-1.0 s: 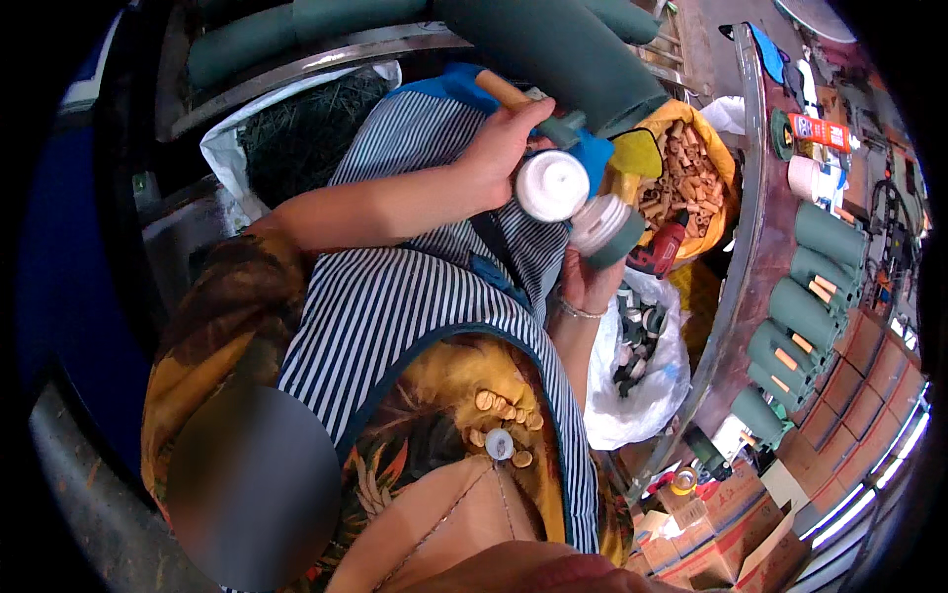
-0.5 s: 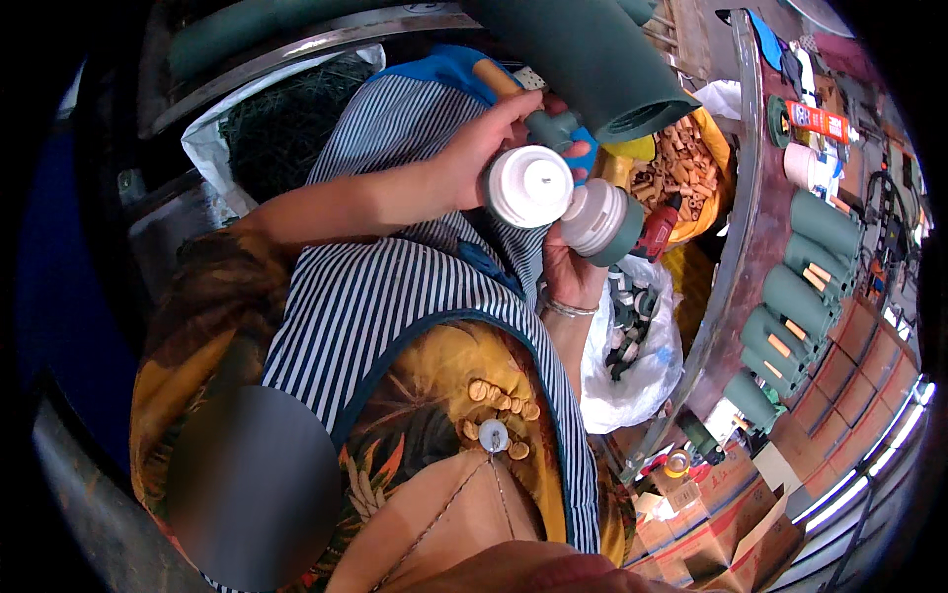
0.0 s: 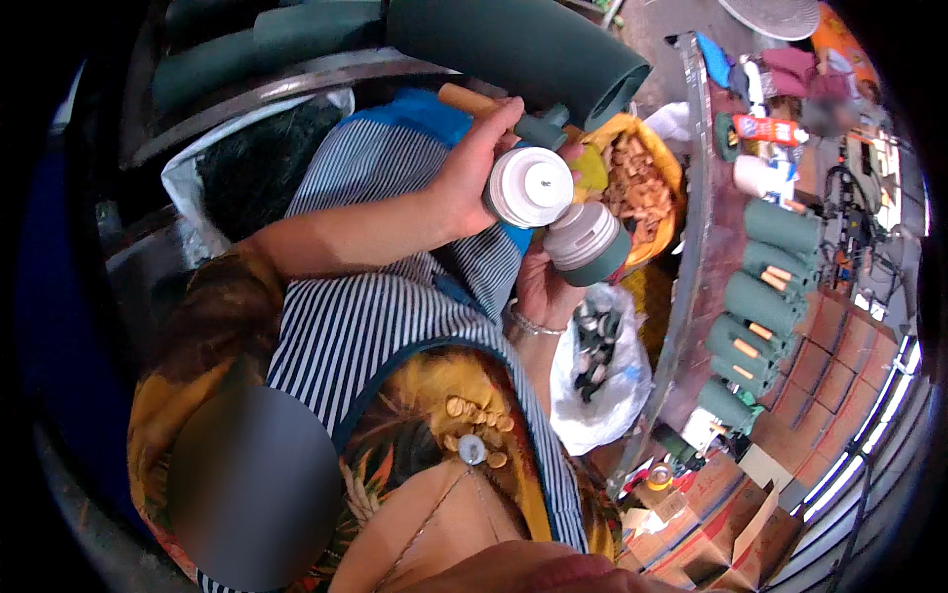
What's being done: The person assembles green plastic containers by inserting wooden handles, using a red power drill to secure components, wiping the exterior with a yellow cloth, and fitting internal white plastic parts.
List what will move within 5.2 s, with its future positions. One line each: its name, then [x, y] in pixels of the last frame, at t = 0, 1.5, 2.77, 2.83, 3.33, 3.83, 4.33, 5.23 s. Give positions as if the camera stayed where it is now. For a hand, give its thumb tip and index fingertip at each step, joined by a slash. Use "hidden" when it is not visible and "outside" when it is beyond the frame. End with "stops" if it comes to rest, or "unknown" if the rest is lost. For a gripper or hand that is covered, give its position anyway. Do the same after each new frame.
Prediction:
green jug with wooden handle: [518, 52] outside [657, 118] [651, 108] [605, 122] [617, 130] [609, 97] [626, 90]
white and green stopper lid: [529, 187] [580, 96] [641, 214] [646, 198] stops
white and green stopper lid: [587, 243] [635, 208] [667, 263] [666, 254] [649, 200] [660, 227] hidden hidden
left hand: [510, 99]/[551, 125] [554, 15]/[558, 14] [627, 153]/[624, 147] [610, 138]/[607, 134] [560, 128]/[570, 147] [572, 155]/[583, 174] [569, 140]/[582, 143] [522, 52]/[525, 36]
right hand: [595, 235]/[588, 208] [623, 233]/[647, 166] [678, 270]/[677, 256] [673, 263]/[670, 252] [638, 228]/[656, 199] [662, 256]/[650, 220] [621, 217]/[701, 209] [542, 379]/[530, 380]

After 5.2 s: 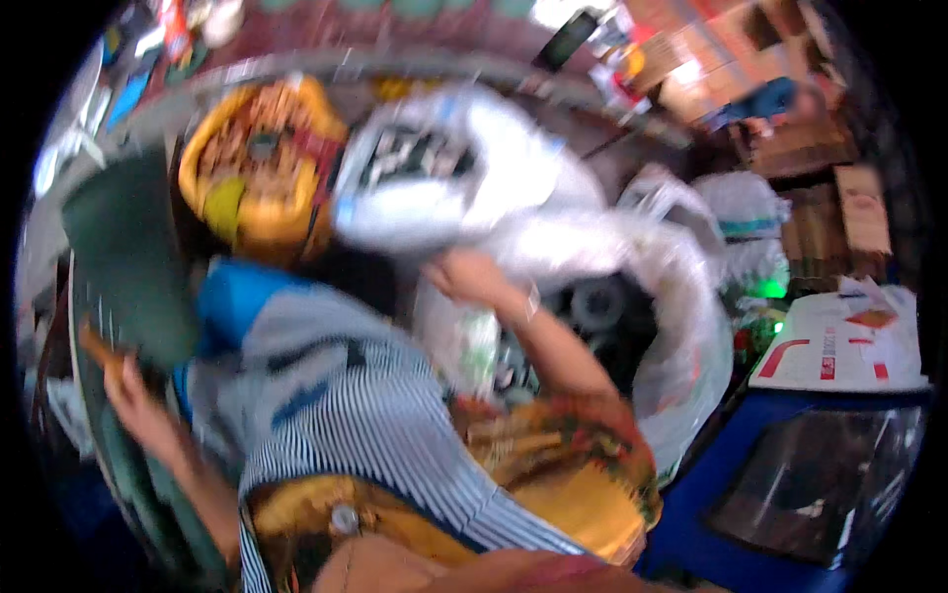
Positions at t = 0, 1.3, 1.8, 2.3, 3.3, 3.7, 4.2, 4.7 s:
green jug with wooden handle: [133, 259] [268, 335] [279, 355] [245, 278] [267, 275] [282, 312] [346, 34] [397, 2]
round green base cap: hidden [398, 225] [403, 269] hidden hidden hidden hidden hidden
left hand: [124, 369]/[120, 354] [186, 394]/[165, 361] [164, 321]/[177, 294] [233, 352]/[220, 327] [219, 352]/[216, 327] [266, 372]/[277, 350] [225, 210]/[237, 166] [178, 267]/[173, 217]
right hand: [436, 273]/[443, 282] [398, 266]/[389, 218] [421, 367]/[394, 262] [349, 175]/[314, 185] [347, 208]/[316, 217] [316, 235]/[314, 235] [361, 52]/[371, 44] [388, 21]/[415, 18]

